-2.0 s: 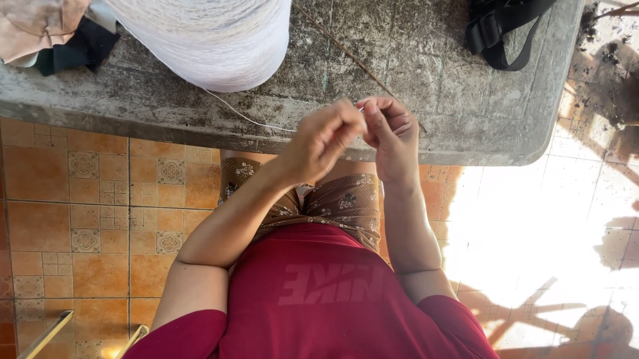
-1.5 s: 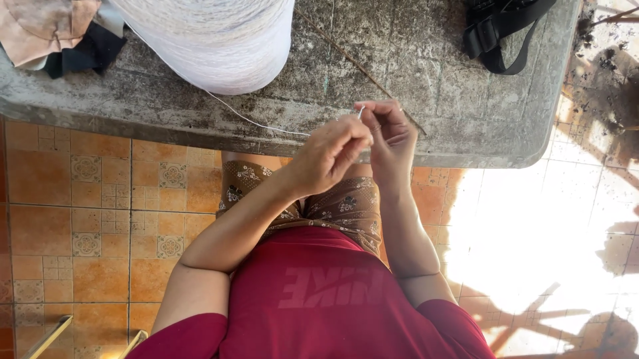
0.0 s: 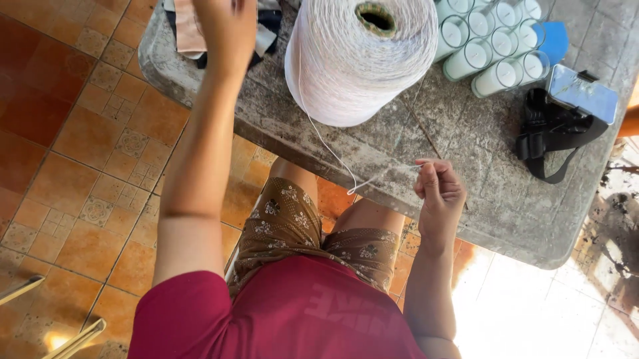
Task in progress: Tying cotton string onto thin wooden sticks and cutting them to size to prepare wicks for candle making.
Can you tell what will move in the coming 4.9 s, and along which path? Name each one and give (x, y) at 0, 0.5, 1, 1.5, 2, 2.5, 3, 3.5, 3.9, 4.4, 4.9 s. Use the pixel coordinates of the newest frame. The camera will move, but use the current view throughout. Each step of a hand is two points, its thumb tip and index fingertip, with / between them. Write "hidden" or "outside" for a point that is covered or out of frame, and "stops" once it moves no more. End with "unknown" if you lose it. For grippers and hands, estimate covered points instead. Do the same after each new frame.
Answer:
scissors with black and red handles: hidden outside outside (360, 206) (439, 222) (460, 219) (424, 204) (388, 186) (413, 183) (265, 88) (258, 57)
white cotton string: (339, 163) (341, 161) (346, 162) (346, 176) (384, 170) (386, 164) (367, 165) stops
thin brown wooden stick: (427, 138) (427, 138) (427, 138) (427, 138) (427, 138) (427, 138) (427, 138) (427, 138) (427, 138) (442, 152) (449, 164)
right hand: (429, 166)/(417, 168) (405, 159)/(394, 160) (397, 159)/(388, 156) (451, 168)/(453, 167) (494, 208)/(490, 209) (491, 215)/(485, 215) (499, 201)/(492, 204) (428, 122)/(438, 116) (436, 155)/(442, 161) (444, 165)/(450, 171) (464, 176)/(465, 182)

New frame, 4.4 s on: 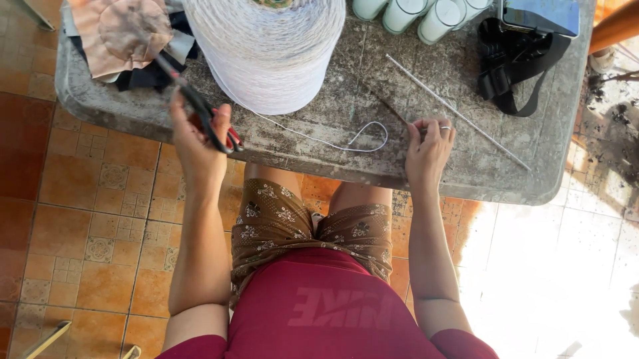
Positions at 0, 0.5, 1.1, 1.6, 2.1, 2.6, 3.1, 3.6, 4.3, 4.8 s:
scissors with black and red handles: (190, 95) (177, 62) (182, 74) (182, 74) (178, 65) (127, 45) (139, 54) stops
white cotton string: (324, 143) (324, 143) (324, 143) (324, 143) (324, 143) (324, 143) (324, 143) (357, 147) (302, 136) (296, 130)
thin brown wooden stick: (397, 115) (414, 123) (401, 141) (385, 164) (326, 174) (351, 187) (352, 169) (427, 180) (440, 178) (423, 133)
left hand: (227, 108)/(189, 87) (203, 87)/(169, 64) (323, 166)/(321, 138) (354, 171)/(355, 170) (228, 107)/(191, 83) (155, 79)/(136, 45) (286, 133)/(286, 127) (350, 142)/(342, 137) (400, 158)/(404, 134) (394, 147)/(404, 141)
right hand: (410, 124)/(418, 130) (434, 131)/(436, 137) (421, 140)/(418, 137) (365, 171)/(378, 154) (344, 173)/(340, 165) (343, 168)/(340, 162) (362, 162)/(359, 156) (401, 149)/(396, 142) (388, 160)/(390, 156) (407, 138)/(409, 139)

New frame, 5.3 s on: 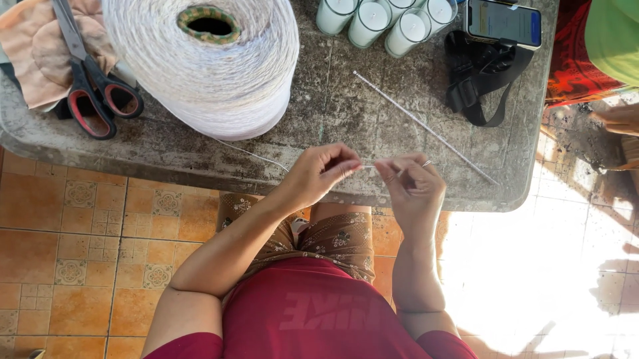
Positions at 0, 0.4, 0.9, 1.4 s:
white cotton string: (262, 158) (239, 156) (251, 164) (250, 164)
thin brown wooden stick: (379, 167) (364, 163) (357, 186) (348, 185)
left hand: (354, 165)/(356, 167) (331, 161)/(329, 160) (341, 189)/(341, 189) (342, 190)/(339, 190)
right hand: (379, 160)/(381, 163) (376, 168)/(365, 159) (358, 186)/(352, 180) (348, 192)/(346, 185)

